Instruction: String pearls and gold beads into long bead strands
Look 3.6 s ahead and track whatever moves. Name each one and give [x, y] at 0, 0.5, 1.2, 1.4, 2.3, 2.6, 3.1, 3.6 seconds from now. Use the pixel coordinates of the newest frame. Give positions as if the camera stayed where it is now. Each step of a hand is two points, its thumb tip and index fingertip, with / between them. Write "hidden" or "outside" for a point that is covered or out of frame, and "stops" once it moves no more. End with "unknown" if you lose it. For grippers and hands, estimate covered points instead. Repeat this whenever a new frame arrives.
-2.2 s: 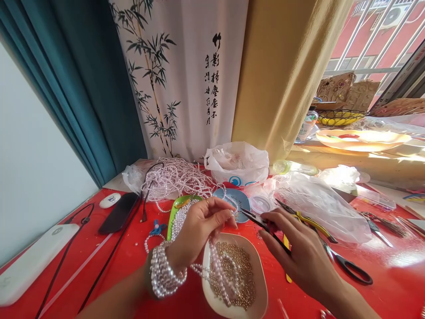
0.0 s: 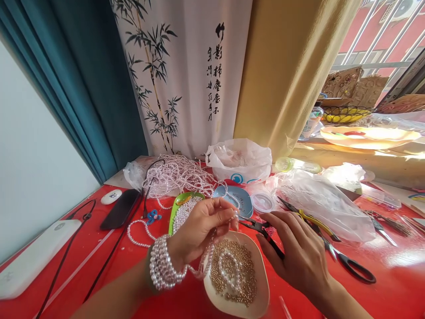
long pearl bead strand: [209, 255] [208, 262] [219, 250] [218, 252] [221, 255] [224, 254] [230, 253] [232, 251]
black-handled pliers: [260, 228] [262, 231] [276, 212] [277, 214] [266, 228] [266, 231] stops
left hand: [236, 211]/[232, 213] [241, 217]/[236, 220] [236, 211]/[241, 208] [238, 215]/[244, 212] [232, 220]/[236, 219] stops
right hand: [262, 233]/[260, 217] [263, 234]/[262, 226] [277, 214]/[284, 215] [277, 217]/[283, 217] [280, 237]/[278, 218] [281, 239]/[277, 223] [283, 242]/[279, 225] [283, 242]/[275, 229]

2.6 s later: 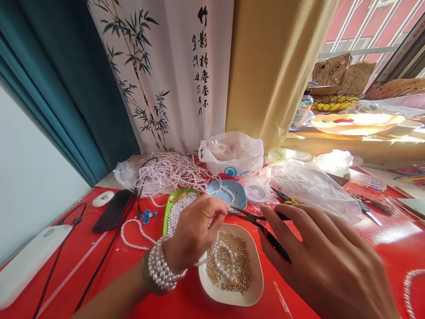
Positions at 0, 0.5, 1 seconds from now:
long pearl bead strand: [214, 246] [220, 245] [222, 243]

